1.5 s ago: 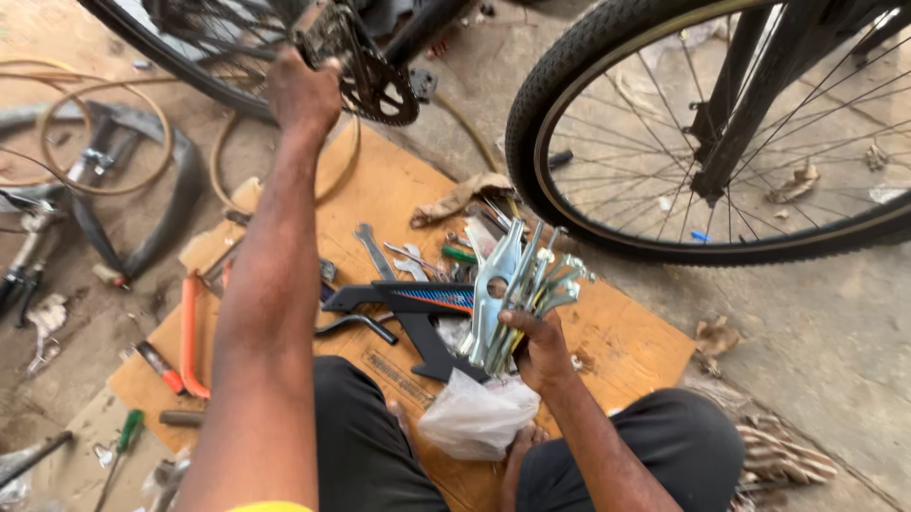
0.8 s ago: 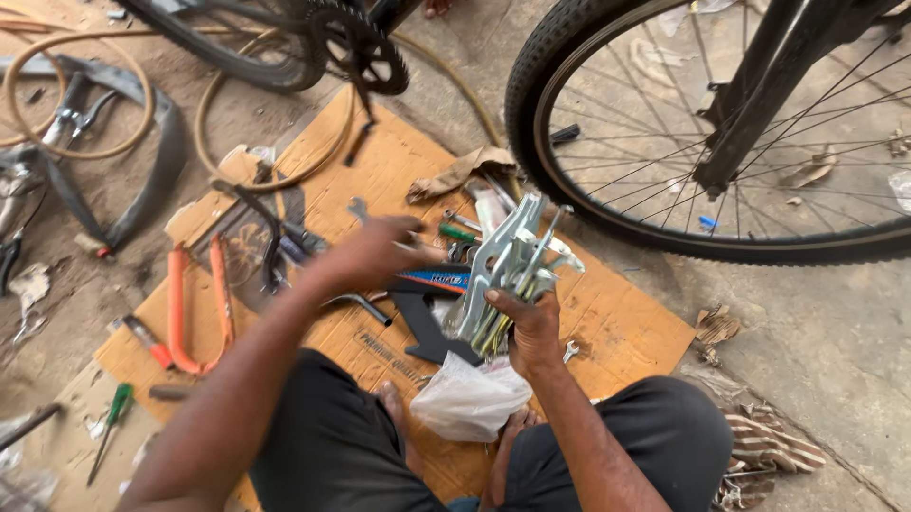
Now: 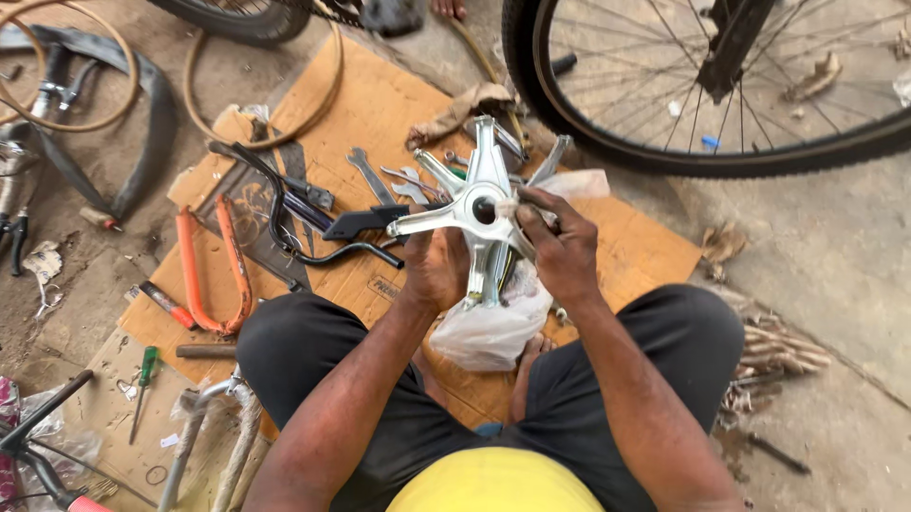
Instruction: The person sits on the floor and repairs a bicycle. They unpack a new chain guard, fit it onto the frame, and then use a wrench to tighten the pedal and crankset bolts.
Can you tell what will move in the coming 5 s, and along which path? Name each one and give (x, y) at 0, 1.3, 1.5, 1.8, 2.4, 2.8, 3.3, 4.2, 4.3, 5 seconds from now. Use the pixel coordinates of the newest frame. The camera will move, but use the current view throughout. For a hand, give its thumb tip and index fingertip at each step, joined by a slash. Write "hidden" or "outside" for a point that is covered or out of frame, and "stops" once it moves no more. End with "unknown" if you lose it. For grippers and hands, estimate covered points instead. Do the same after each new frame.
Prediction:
bundle of silver metal brackets tied with a plastic strip: (484, 210) (449, 213) (448, 207) (448, 212) (474, 245) (486, 224) (483, 251) (488, 253) (487, 253) (485, 245)
left hand: (418, 212)/(473, 190) (416, 183)/(452, 190) (416, 182)/(454, 194) (428, 190)/(459, 204) (459, 200)/(491, 220) (482, 214)/(479, 246) (484, 236)/(486, 217) (468, 232)/(475, 221) (474, 232)/(476, 228) (456, 227)/(460, 231)
right hand: (521, 211)/(523, 190) (469, 274)/(466, 263) (465, 271)/(464, 258) (479, 247)/(481, 225) (484, 235)/(489, 225) (510, 219)/(511, 211) (495, 232)/(494, 221) (478, 241)/(482, 231) (478, 246)/(483, 224) (465, 269)/(487, 253)

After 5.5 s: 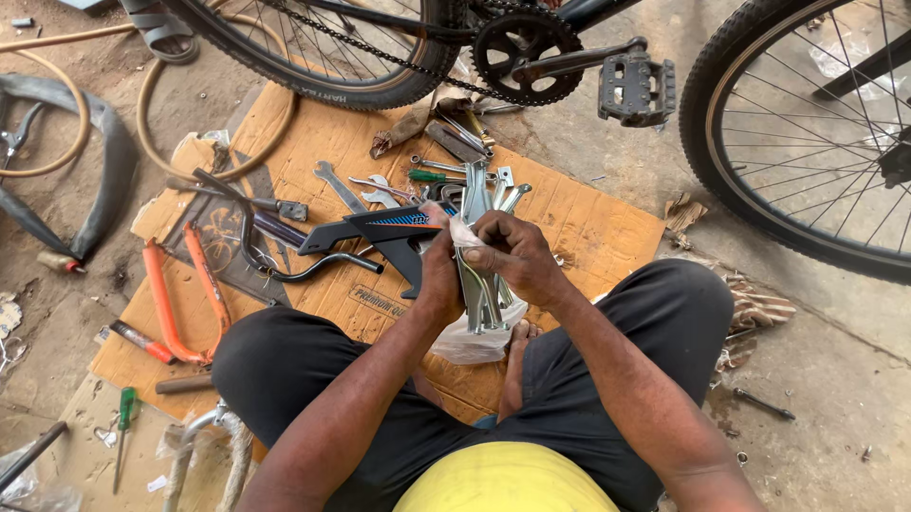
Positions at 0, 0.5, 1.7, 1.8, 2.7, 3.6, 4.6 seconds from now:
bundle of silver metal brackets tied with a plastic strip: (481, 249) (473, 241) (450, 223) (445, 221) (437, 199) (479, 226) (497, 275)
single silver metal ring bracket: hidden hidden hidden hidden (546, 201) hidden (543, 239)
left hand: (451, 223)/(475, 229) (431, 219)/(482, 219) (441, 213)/(453, 207) (442, 212)/(448, 203) (446, 195)/(441, 206) (485, 229)/(481, 233) (511, 284)/(506, 261)
right hand: (471, 252)/(483, 249) (526, 197)/(519, 198) (477, 232)/(486, 222) (471, 226)/(485, 220) (550, 189)/(552, 188) (489, 274)/(482, 244) (506, 273)/(510, 264)

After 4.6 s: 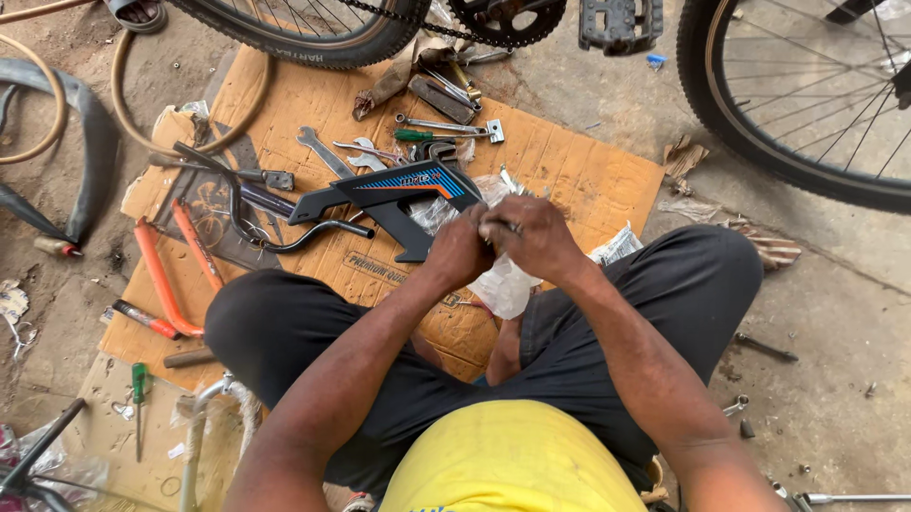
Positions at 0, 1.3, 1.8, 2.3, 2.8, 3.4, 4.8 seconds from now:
bundle of silver metal brackets tied with a plastic strip: (477, 235) (445, 253) (442, 234) (460, 241) (463, 240) (463, 238) (462, 227)
left hand: (495, 243)/(488, 219) (451, 258)/(431, 253) (450, 236)/(450, 241) (466, 240)/(467, 251) (463, 222)/(452, 221) (459, 219)/(462, 229) (463, 189)/(453, 188)
right hand: (483, 231)/(487, 222) (493, 246)/(500, 232) (484, 245)/(495, 240) (478, 236)/(477, 228) (465, 204)/(457, 204) (462, 222)/(458, 201) (476, 227)/(476, 218)

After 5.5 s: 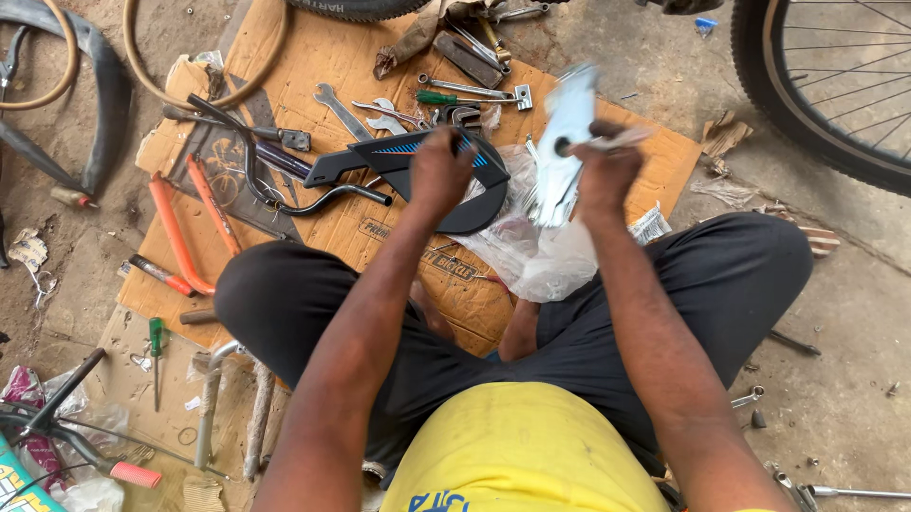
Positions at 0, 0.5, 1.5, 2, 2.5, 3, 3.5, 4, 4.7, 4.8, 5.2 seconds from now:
bundle of silver metal brackets tied with a plastic strip: (564, 148) (599, 128) (590, 119) (528, 206) (560, 131) (885, 272) (795, 453) (757, 434) stops
black chain guard with blue and orange graphics: (420, 171) (431, 156) (375, 128) (388, 120) (429, 133) (477, 127) (482, 153) (471, 160) stops
left hand: (474, 149)/(459, 145) (500, 215)/(466, 184) (375, 138)/(393, 128) (358, 132)/(400, 147) (346, 132)/(409, 152) (553, 190)/(534, 169) (540, 227)/(536, 214) (586, 143)/(561, 128) outside outside outside
right hand: (576, 147)/(592, 123) (616, 126)/(635, 112) (613, 128)/(631, 115) (565, 197)/(561, 176) (611, 119)/(612, 105) outside (829, 459)/(858, 466) (763, 252)/(763, 241) (631, 17)/(615, 4) (629, 65)/(620, 66) (605, 234)/(603, 244)

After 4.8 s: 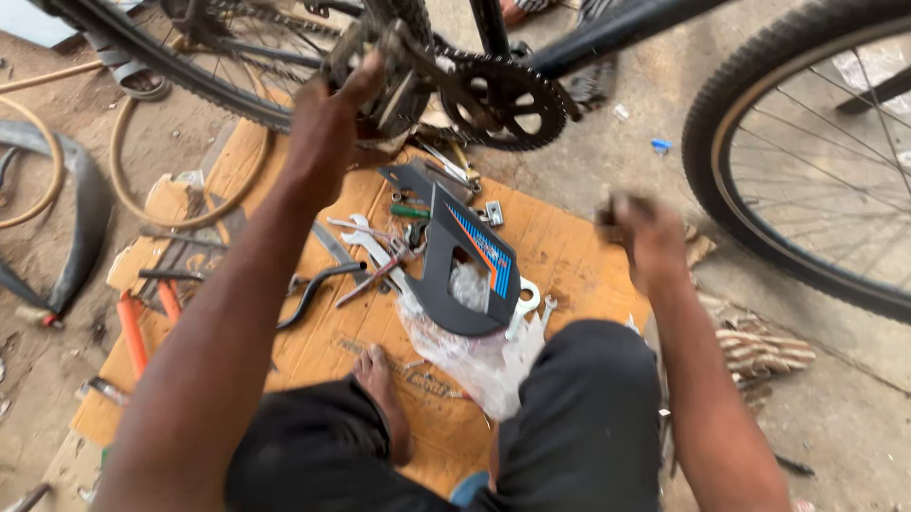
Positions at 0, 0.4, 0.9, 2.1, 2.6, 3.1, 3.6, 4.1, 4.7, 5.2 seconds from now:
bicycle pedal and crank: (374, 74) (358, 92) (462, 191) (497, 200) (505, 201) (492, 201) (587, 210) (622, 182) stops
left hand: (370, 64)/(372, 84) (362, 146)/(349, 140) (457, 218)/(457, 212) (503, 187)/(484, 167) (513, 227)/(502, 201) (493, 223)/(475, 207) (574, 259)/(575, 227) (546, 242)/(540, 224) (550, 239)/(542, 211) (543, 242)/(538, 222)
right hand: (622, 204)/(615, 201) (608, 339)/(607, 348) (635, 382)/(630, 391) (836, 438)/(795, 391) (650, 311)/(656, 287) (588, 302)/(600, 283) (587, 292)/(604, 272) (607, 237)/(644, 208) (607, 239)/(640, 216) (615, 240)/(644, 220)

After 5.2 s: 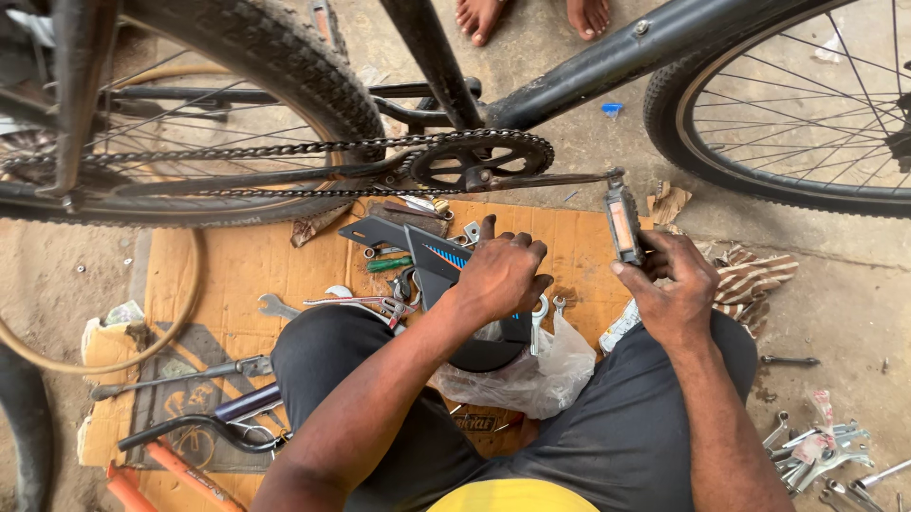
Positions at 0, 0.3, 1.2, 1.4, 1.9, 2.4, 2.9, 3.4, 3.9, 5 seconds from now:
black chain guard with blue and orange graphics: (448, 277) (448, 277) (448, 277) (448, 277) (448, 277) (448, 277) (448, 277) (452, 294) (443, 339) (454, 76)
bicycle pedal and crank: (623, 225) (560, 153) stops
left hand: (544, 283)/(530, 263) (536, 266)/(523, 243) (497, 246)/(483, 221) (491, 254)/(475, 233) (257, 183)/(305, 161) (445, 244)/(444, 237) (467, 289)/(460, 282) (455, 354)/(459, 333) (517, 332)/(521, 323) (317, 179)/(318, 184)
right hand: (620, 262)/(643, 233) (694, 273)/(737, 232) (576, 291)/(581, 269) (575, 287)/(580, 265) (569, 287)/(572, 265) (569, 296)/(573, 274) (571, 295)/(575, 274) (575, 299)/(578, 280) (583, 351)/(559, 290) (626, 90)/(615, 32)

